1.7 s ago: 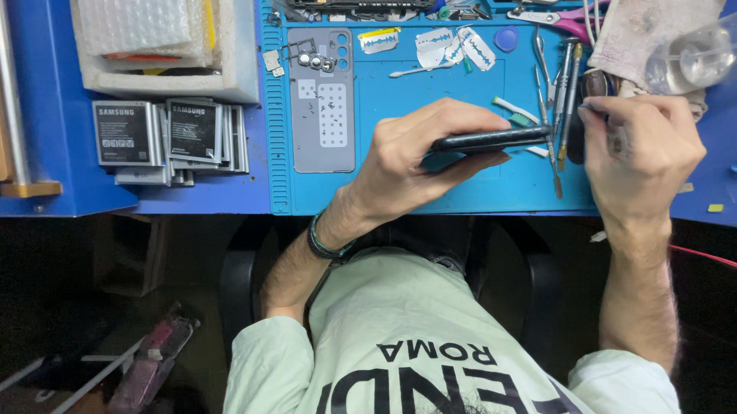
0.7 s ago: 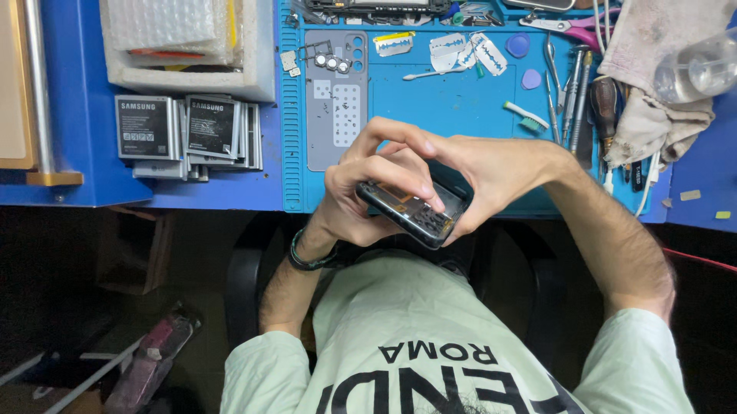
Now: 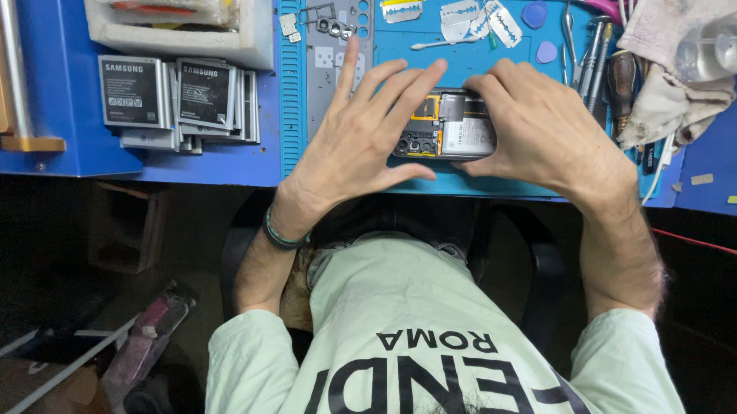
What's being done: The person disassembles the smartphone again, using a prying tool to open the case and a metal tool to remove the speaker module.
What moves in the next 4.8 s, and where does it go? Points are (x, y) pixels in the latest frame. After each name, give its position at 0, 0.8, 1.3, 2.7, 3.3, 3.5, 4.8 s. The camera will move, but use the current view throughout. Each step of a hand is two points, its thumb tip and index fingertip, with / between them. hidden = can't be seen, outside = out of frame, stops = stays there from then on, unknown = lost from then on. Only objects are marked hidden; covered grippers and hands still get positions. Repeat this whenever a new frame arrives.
left hand: (438, 182)/(439, 64) (417, 153)/(416, 66) (423, 155)/(426, 49) (410, 160)/(421, 47) (407, 163)/(420, 52) (409, 163)/(420, 51) (422, 143)/(406, 48)
right hand: (471, 156)/(475, 91) (497, 177)/(498, 85) (475, 166)/(481, 81) (472, 163)/(481, 88) (423, 120)/(419, 89) (425, 107)/(402, 100) (433, 109)/(395, 119)

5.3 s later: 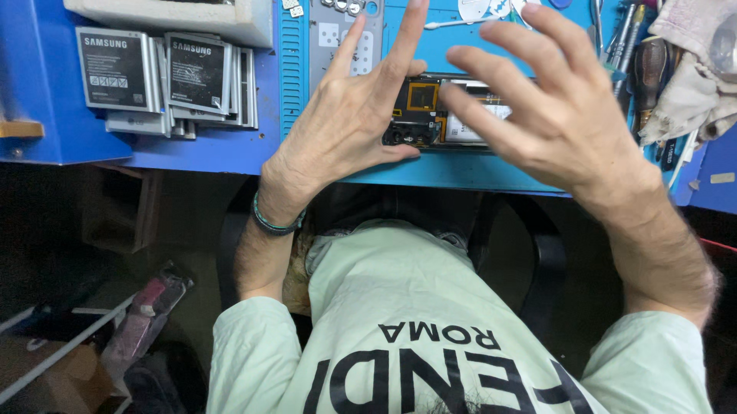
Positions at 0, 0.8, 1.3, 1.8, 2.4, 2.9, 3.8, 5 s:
black phone midframe with speaker module: (463, 113) (467, 112) (467, 111) (466, 113) (468, 113) (502, 83) (492, 40) (501, 73)
left hand: (414, 157)/(423, 34) (421, 155)/(432, 31) (416, 161)/(428, 32) (421, 148)/(429, 35) (421, 149)/(437, 44) (451, 117)/(417, 28) (449, 66)/(444, 66) (454, 84)/(454, 67)
right hand: (451, 92)/(452, 90) (443, 127)/(471, 123) (461, 123)/(453, 139) (451, 119)/(453, 152) (504, 166)/(527, 67) (525, 133)/(593, 41) (481, 115)/(580, 42) (522, 102)/(607, 66)

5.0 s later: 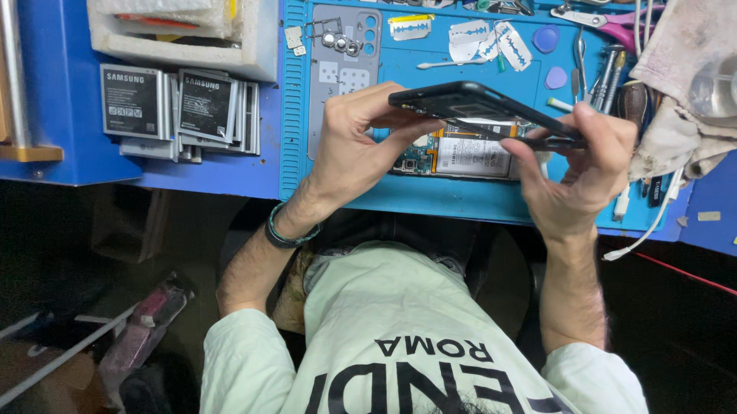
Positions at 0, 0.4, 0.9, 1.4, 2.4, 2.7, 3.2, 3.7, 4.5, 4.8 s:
black phone midframe with speaker module: (486, 115) (488, 159) (482, 162) (478, 169) (477, 164) (474, 163) (473, 168) (475, 170) (470, 174) (468, 172)
left hand: (440, 125)/(441, 110) (423, 123)/(436, 114) (427, 123)/(438, 120) (425, 132)/(440, 135) (415, 112)/(429, 123) (424, 119)/(435, 124) (426, 120)/(436, 129) (422, 128)/(419, 109) (428, 135)/(445, 135) (433, 134)/(445, 123)
right hand: (509, 140)/(584, 113) (549, 141)/(565, 149) (539, 147)/(555, 155) (535, 150)/(552, 158) (541, 150)/(552, 165) (536, 149)/(548, 165) (532, 152)/(543, 168) (539, 152)/(547, 168) (526, 155)/(537, 171) (527, 151)/(541, 164)

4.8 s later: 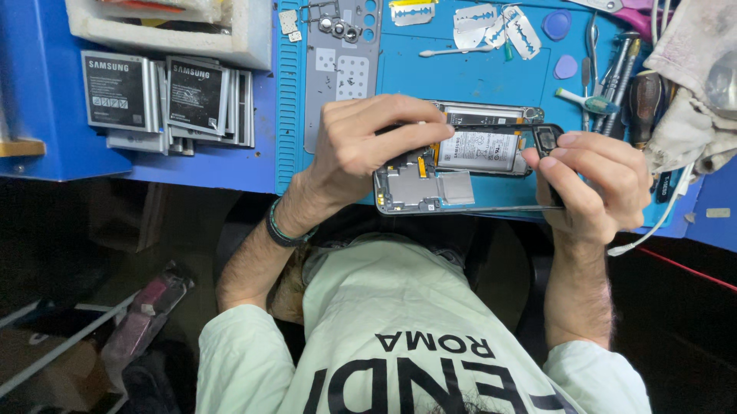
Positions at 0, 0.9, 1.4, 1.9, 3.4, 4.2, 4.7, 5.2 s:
smartphone body with exposed battery and circuit board: (468, 139) (468, 139) (463, 141) (467, 143) (348, 68) (342, 76) (333, 75) (333, 75)
black phone midframe with speaker module: (470, 169) (426, 152) (271, 123) (239, 152) (235, 174) (241, 177) (273, 191) (406, 164)
left hand: (434, 130)/(447, 118) (465, 221)/(452, 74) (317, 165)/(309, 54) (256, 194)/(287, 92) (285, 214)/(263, 106) (292, 212)/(264, 111) (357, 213)/(306, 137) (495, 215)/(424, 106)
right hand: (532, 146)/(547, 160) (489, 175)/(489, 185) (466, 190)/(484, 124) (474, 179)/(477, 95) (366, 70)/(373, 46) (357, 98)/(376, 38) (410, 120)/(420, 94) (491, 206)/(491, 185)

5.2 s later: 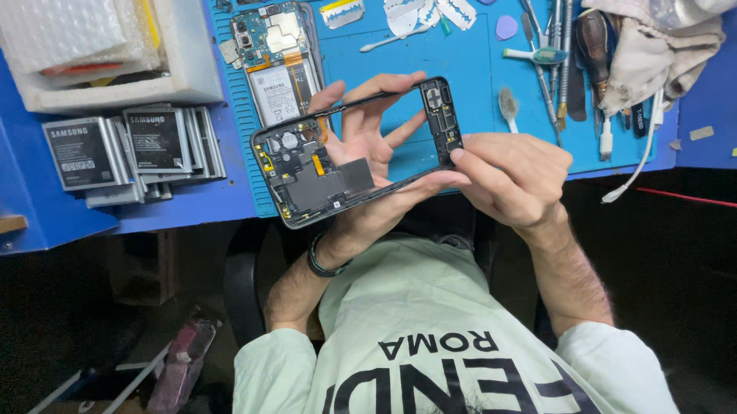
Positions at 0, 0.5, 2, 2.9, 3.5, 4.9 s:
black phone midframe with speaker module: (359, 152) (412, 135) (410, 136) (416, 119) (426, 114) (427, 134)
left hand: (453, 182)/(351, 89) (412, 207)/(358, 107) (460, 182)/(460, 116) (460, 185)/(471, 85) (480, 114)/(490, 91) (462, 205)/(462, 208)
right hand: (458, 176)/(455, 155) (487, 152)/(489, 156) (527, 111)/(537, 105) (523, 109)/(536, 105) (528, 113)/(543, 111) (545, 101)/(556, 97)

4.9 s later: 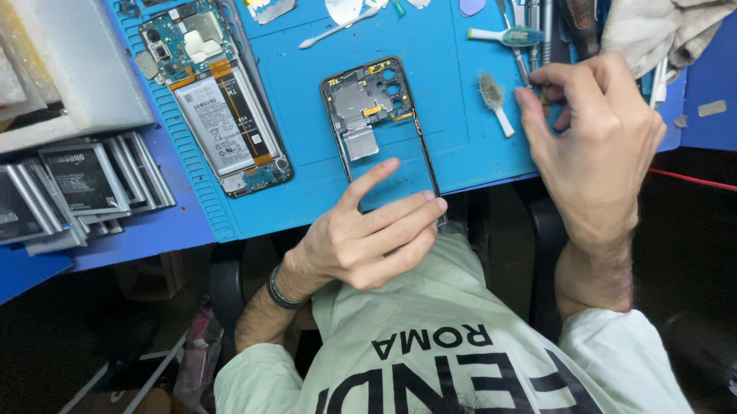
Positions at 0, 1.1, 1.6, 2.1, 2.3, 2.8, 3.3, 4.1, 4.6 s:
black phone midframe with speaker module: (383, 147) (354, 135) (349, 136) (338, 128) (335, 128) (332, 130) (330, 129) (341, 136) (353, 141)
slim silver metal spatula tool: (522, 67) (574, 189) (563, 202) (544, 167) (542, 161) (544, 162) (550, 167) (552, 182) (553, 219)
left hand: (429, 228)/(430, 228) (396, 218)/(391, 225) (394, 223)/(375, 244) (406, 198)/(385, 217) (402, 195)/(384, 214) (411, 198)/(393, 216) (411, 197)/(390, 216) (382, 218)/(385, 218) (375, 224)/(404, 212)
right hand: (526, 84)/(537, 79) (585, 196)/(585, 159) (560, 207)/(530, 191) (518, 163)/(522, 161) (514, 158)/(519, 162) (513, 157)/(530, 160) (508, 158)/(520, 165) (531, 167)/(523, 180) (531, 197)/(527, 218)

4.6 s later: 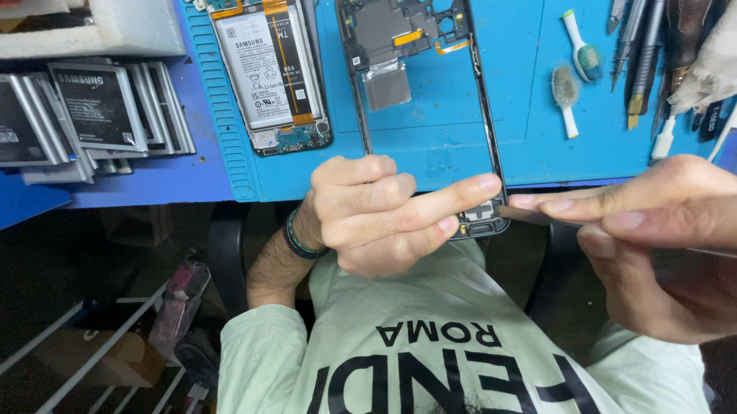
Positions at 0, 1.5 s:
black phone midframe with speaker module: (423, 113) (434, 98)
left hand: (436, 210)/(458, 200) (422, 204)/(419, 220)
right hand: (601, 207)/(591, 228) (602, 230)/(538, 212)

